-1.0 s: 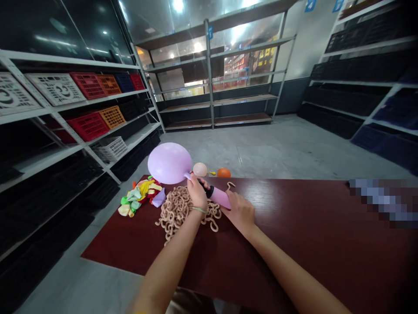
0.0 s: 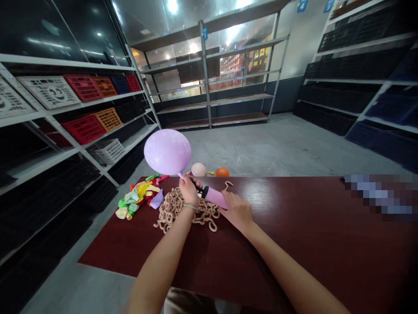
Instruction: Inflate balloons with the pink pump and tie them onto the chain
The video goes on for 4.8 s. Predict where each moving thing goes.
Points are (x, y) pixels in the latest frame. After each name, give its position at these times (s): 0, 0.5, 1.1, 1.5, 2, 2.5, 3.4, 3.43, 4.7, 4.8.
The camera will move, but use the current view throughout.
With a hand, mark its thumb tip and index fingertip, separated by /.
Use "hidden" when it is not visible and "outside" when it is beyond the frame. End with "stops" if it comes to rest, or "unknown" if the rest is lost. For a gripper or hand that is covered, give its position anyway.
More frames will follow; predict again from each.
lavender balloon: (168, 152) (149, 156) (132, 170) (174, 162) (127, 167) (174, 146) (164, 147) (160, 147) (128, 169) (147, 159)
left hand: (186, 170)/(189, 177) (179, 162)/(182, 169) (163, 164)/(166, 169) (189, 174)/(192, 181) (170, 160)/(173, 167) (189, 166)/(193, 174) (179, 164)/(183, 170) (175, 162)/(179, 169) (172, 158)/(177, 165) (184, 162)/(189, 170)

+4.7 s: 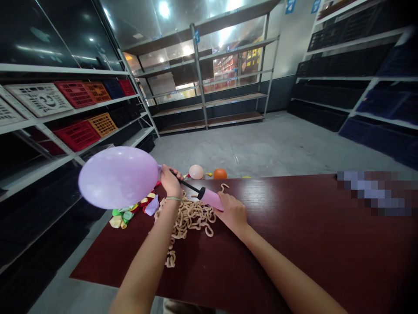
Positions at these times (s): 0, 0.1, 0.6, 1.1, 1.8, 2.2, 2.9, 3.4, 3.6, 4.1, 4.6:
lavender balloon: (119, 177) (139, 166) (120, 152) (172, 148) (144, 173) (134, 147) (152, 164) (146, 172) (156, 176) (120, 186) (125, 166)
left hand: (165, 163)/(171, 170) (177, 167)/(183, 175) (159, 160)/(164, 167) (187, 171)/(192, 179) (182, 169)/(187, 176) (166, 162)/(171, 168) (183, 172)/(189, 179) (178, 176)/(185, 182) (183, 180)/(191, 185) (158, 184)/(166, 187) (161, 189)/(165, 193)

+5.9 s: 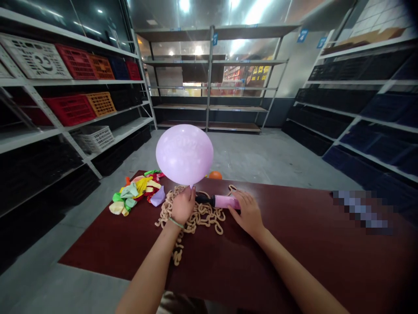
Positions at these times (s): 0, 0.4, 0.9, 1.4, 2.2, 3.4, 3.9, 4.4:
lavender balloon: (185, 154) (200, 163) (211, 169) (219, 163) (212, 169) (215, 171) (213, 174) (209, 169)
short tan cord piece: hidden hidden hidden hidden hidden (205, 169) (188, 152) (197, 180)
left hand: (193, 189)/(193, 195) (198, 191)/(196, 196) (198, 193)/(197, 198) (197, 186)/(198, 195) (196, 188)/(195, 192) (200, 189)/(201, 192) (198, 189)/(198, 190) (193, 185)/(194, 186)
right hand: (230, 206)/(231, 194) (215, 191)/(205, 181) (203, 190)/(193, 186) (207, 183)/(197, 182) (193, 232)/(193, 231) (211, 149)/(212, 149) (194, 142)/(195, 142) (206, 181)/(206, 181)

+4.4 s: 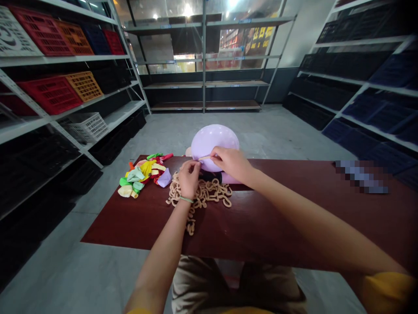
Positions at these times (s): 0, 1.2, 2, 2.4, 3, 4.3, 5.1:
lavender balloon: (215, 146) (189, 138) (198, 144) (202, 145) (210, 144) (213, 146) (213, 147)
short tan cord piece: (203, 158) (199, 162) (205, 161) (208, 163) (212, 171) (204, 167) (213, 166)
left hand: (199, 163)/(200, 165) (191, 161)/(192, 164) (203, 169)/(206, 167) (208, 168)/(208, 173) (209, 172)/(209, 176) (204, 166)/(205, 175) (204, 164)/(205, 175)
right hand: (213, 157)/(212, 158) (205, 153)/(203, 155) (209, 154)/(208, 155) (211, 155)/(209, 152) (210, 151)/(205, 150) (209, 167)/(203, 168) (218, 155)/(216, 156)

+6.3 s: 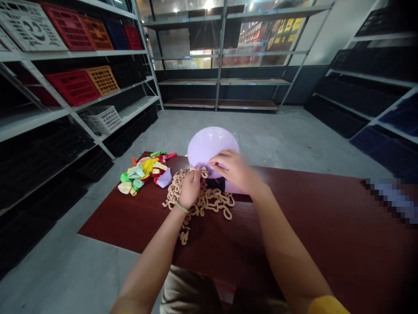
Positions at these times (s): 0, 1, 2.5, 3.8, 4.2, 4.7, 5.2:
lavender balloon: (213, 150) (203, 148) (202, 149) (202, 148) (201, 149) (201, 148) (206, 148)
short tan cord piece: (204, 171) (200, 170) stops
left hand: (200, 167)/(202, 181) (201, 168)/(200, 181) (200, 167)/(205, 176) (206, 169)/(204, 171) (208, 173)/(204, 174) (200, 169)/(197, 169) (200, 169)/(200, 167)

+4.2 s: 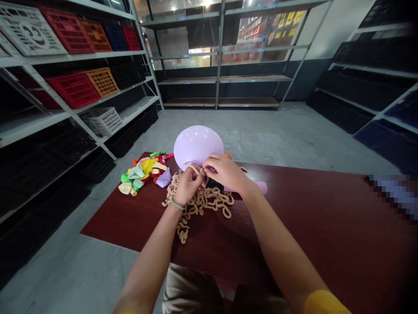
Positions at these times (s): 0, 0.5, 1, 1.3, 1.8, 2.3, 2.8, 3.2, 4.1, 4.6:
pink hand pump: (231, 188) (231, 188) (231, 188) (231, 188) (231, 188) (231, 188) (231, 188) (231, 188) (226, 187) (239, 177)
lavender balloon: (199, 148) (199, 147) (204, 148) (207, 147) (204, 146) (241, 145) (270, 141) hidden hidden hidden
short tan cord piece: (196, 168) (192, 169) (195, 169) (193, 165) (195, 167) (220, 149) hidden hidden hidden hidden
uninflated lavender balloon: (163, 179) (163, 179) (163, 179) (163, 179) (163, 179) (163, 179) (163, 179) (164, 179) (164, 181) (193, 174)
left hand: (205, 172)/(202, 173) (197, 168)/(195, 168) (198, 168)/(198, 167) (191, 166)/(191, 166) (193, 165)/(194, 166) (222, 148)/(222, 148) (222, 164)/(224, 161) (179, 169)/(181, 165) (161, 171)/(165, 172) (187, 157)/(193, 166)
right hand: (206, 169)/(206, 172) (204, 167)/(202, 169) (204, 167)/(205, 169) (208, 166)/(208, 166) (209, 166)/(210, 165) (251, 175)/(248, 168) (242, 189)/(238, 179) (240, 192)/(233, 180) (231, 194)/(230, 179) (239, 186)/(244, 170)

